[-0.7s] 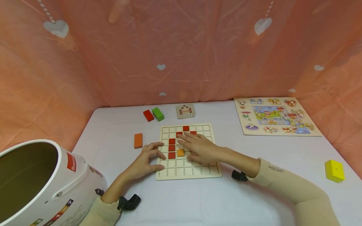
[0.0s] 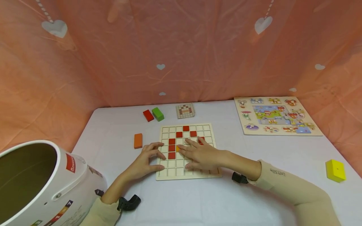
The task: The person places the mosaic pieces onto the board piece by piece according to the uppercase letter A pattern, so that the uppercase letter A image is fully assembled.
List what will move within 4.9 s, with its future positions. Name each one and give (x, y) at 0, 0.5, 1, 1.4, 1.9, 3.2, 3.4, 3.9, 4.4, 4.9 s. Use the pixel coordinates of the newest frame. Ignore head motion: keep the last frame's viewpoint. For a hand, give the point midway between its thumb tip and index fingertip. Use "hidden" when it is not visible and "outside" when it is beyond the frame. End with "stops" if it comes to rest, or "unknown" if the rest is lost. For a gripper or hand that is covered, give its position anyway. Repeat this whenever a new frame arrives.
orange square mosaic tile: hidden (241, 164) (241, 164) (242, 165) (213, 146) (187, 147) stops
orange square mosaic tile: hidden (247, 170) (247, 170) (247, 170) (247, 170) (247, 170) (247, 170) (241, 168) (226, 155) (194, 145)
right hand: (179, 160) (195, 150) (236, 163) (236, 165) (208, 148) (188, 144) (199, 147) (235, 168) (221, 158) (190, 145)

